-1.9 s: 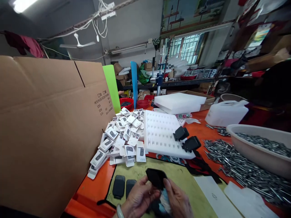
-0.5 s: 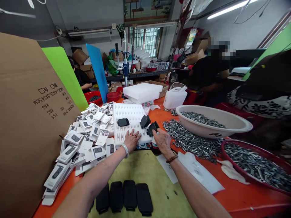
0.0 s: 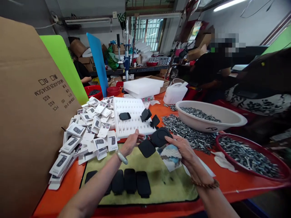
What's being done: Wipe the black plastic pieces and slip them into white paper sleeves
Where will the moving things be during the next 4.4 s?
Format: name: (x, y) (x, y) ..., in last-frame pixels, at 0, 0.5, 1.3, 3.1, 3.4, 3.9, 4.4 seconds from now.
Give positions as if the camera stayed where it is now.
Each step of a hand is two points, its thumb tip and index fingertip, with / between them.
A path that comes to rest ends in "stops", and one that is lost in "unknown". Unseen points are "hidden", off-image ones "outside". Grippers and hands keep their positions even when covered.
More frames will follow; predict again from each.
black plastic piece: (155, 141) (138, 163) (131, 193) hidden hidden (120, 160) (120, 160)
black plastic piece: (155, 121) (155, 121) (155, 121) (155, 121) (154, 121) (154, 124) (160, 135)
blue and white wiping cloth: (170, 157) (152, 175) (143, 217) (161, 170) (161, 135) (166, 141) (172, 149)
left hand: (140, 131)/(147, 138) (124, 162)/(134, 171) (124, 172)/(137, 180) unknown
right hand: (164, 135)/(168, 142) (148, 156)/(148, 156) (138, 186)/(134, 185) (157, 149)/(157, 149) (156, 121)/(157, 123) (156, 125)/(157, 129) (170, 129)/(170, 135)

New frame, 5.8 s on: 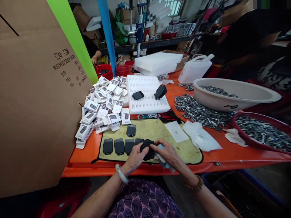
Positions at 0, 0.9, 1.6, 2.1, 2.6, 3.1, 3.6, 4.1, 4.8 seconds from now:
black plastic piece: (148, 148) (154, 133) (142, 130) stops
black plastic piece: (160, 92) (160, 92) (160, 91) (173, 85) (164, 119) (146, 144) (150, 145) (153, 144) (154, 136)
blue and white wiping cloth: (164, 159) (163, 133) (170, 107) (174, 101) (182, 129) (156, 159) (160, 160) (169, 158) (172, 136)
left hand: (151, 147)/(152, 149) (158, 128)/(158, 126) (148, 111)/(149, 102) (152, 112)/(150, 99) (156, 118)/(160, 124) (147, 132)/(147, 130) (151, 141)/(153, 142) (158, 149)/(153, 133) (141, 134)/(142, 130)
right hand: (150, 145)/(154, 148) (162, 116)/(160, 121) (166, 91)/(165, 92) (178, 85)/(176, 88) (174, 111)/(170, 115) (152, 152)/(147, 147) (152, 141)/(153, 147) (156, 142)/(154, 143) (165, 127)/(163, 126)

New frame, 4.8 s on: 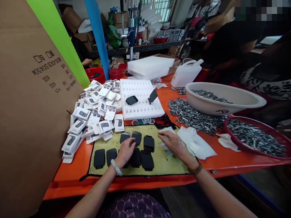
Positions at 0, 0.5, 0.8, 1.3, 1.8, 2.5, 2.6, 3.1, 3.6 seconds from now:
black plastic piece: (153, 96) (153, 96) (163, 87) (151, 131) (133, 170) (136, 186) (138, 192) (135, 191) (127, 149)
blue and white wiping cloth: (166, 145) (158, 110) (164, 104) (167, 143) (143, 192) (154, 195) (156, 208) (154, 210) (135, 167)
left hand: (135, 144)/(136, 139) (143, 120)/(143, 109) (143, 118)/(143, 107) (140, 130)/(145, 135) (130, 148)/(132, 145) (146, 201)/(146, 190) (145, 207)/(144, 200) (137, 182)/(134, 183) (104, 138)/(108, 133)
right hand: (159, 135)/(157, 134) (152, 96)/(154, 99) (164, 89)/(163, 94) (158, 125)/(154, 127) (139, 180)/(131, 167) (140, 178)/(138, 171) (140, 188)/(138, 185) (139, 187)/(138, 182) (129, 149)/(130, 144)

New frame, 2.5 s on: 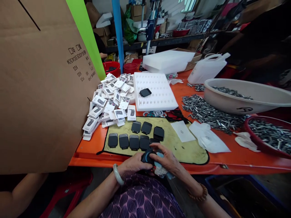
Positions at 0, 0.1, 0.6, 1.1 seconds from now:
black plastic piece: (148, 157) (149, 162) (146, 162) (140, 131)
blue and white wiping cloth: (162, 168) (164, 177) (161, 178) (146, 148)
left hand: (156, 168)/(155, 163) (154, 175)/(153, 171) (147, 157)/(144, 159) (117, 123)/(121, 120)
right hand: (150, 154)/(149, 150) (150, 161)/(148, 160) (150, 160)/(148, 158) (141, 132)/(142, 129)

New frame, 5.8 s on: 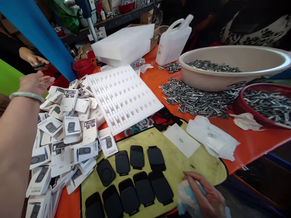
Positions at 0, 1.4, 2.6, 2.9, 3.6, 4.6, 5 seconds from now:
black plastic piece: (122, 162) (122, 162) (122, 162) (122, 162) (118, 166) (114, 174) (110, 172)
black plastic piece: (137, 156) (137, 156) (137, 156) (137, 156) (137, 156) (126, 170) (125, 170)
black plastic piece: (106, 173) (106, 173) (101, 185) (92, 198) (101, 175) (97, 183) (97, 183)
blue and white wiping cloth: (189, 196) (181, 156) (185, 158) stops
left hand: (45, 76)/(41, 72) outside outside/(105, 217) outside/(89, 202) (98, 178)/(96, 169) (117, 188)/(117, 172) (128, 190)/(126, 174)
right hand: (189, 178)/(186, 176) (182, 176)/(180, 160) (109, 190)/(93, 190) (99, 209)/(77, 202) (117, 181)/(113, 168) (130, 171)/(117, 175) (155, 165)/(143, 155)

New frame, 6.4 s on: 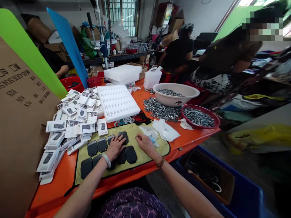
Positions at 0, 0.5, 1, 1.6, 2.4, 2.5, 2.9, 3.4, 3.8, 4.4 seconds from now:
blue and white wiping cloth: (152, 140) (148, 139) (156, 126) (154, 116) stops
white paper sleeve: (146, 130) (146, 130) (146, 130) (146, 131) (117, 174) (117, 182) (110, 181) (93, 199) (77, 197) (80, 190)
left hand: (124, 146)/(126, 140) (119, 154)/(120, 147) (115, 164)/(116, 157) (114, 167)/(116, 159) (113, 169)/(112, 171) (111, 171)/(111, 176) (103, 179)/(103, 180) (85, 197)/(84, 200) (71, 206)/(74, 211) (76, 200)/(78, 202)
right hand: (137, 137)/(137, 140) (152, 142)/(151, 137) (161, 125)/(161, 124) (148, 128)/(148, 127) (116, 171)/(118, 162) (113, 171)/(115, 164) (107, 174)/(113, 176) (90, 187)/(97, 186) (87, 175)/(82, 167) (83, 169)/(85, 161)

